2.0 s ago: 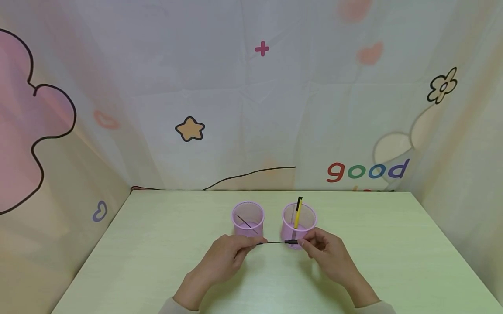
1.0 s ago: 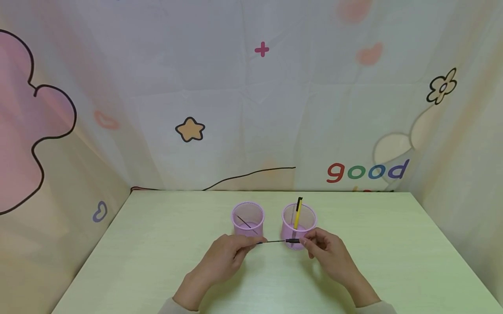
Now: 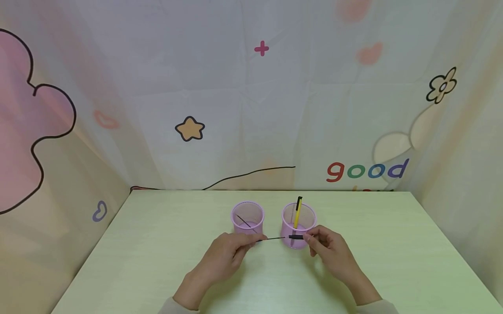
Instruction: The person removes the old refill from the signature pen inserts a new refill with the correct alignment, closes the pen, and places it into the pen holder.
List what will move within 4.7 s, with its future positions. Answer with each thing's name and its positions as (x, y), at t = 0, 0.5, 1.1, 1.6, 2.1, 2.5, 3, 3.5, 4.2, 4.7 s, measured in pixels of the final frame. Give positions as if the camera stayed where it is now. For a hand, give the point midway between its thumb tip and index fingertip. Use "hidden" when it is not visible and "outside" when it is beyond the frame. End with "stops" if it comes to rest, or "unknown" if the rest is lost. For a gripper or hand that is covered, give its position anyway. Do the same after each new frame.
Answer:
black pen grip tip: (297, 236) (298, 236) (298, 235) (297, 237) (296, 239) (295, 240) (294, 245) (295, 250) (295, 253) (295, 254)
right hand: (304, 232) (305, 231) (305, 231) (304, 232) (304, 234) (303, 236) (301, 239) (302, 242) stops

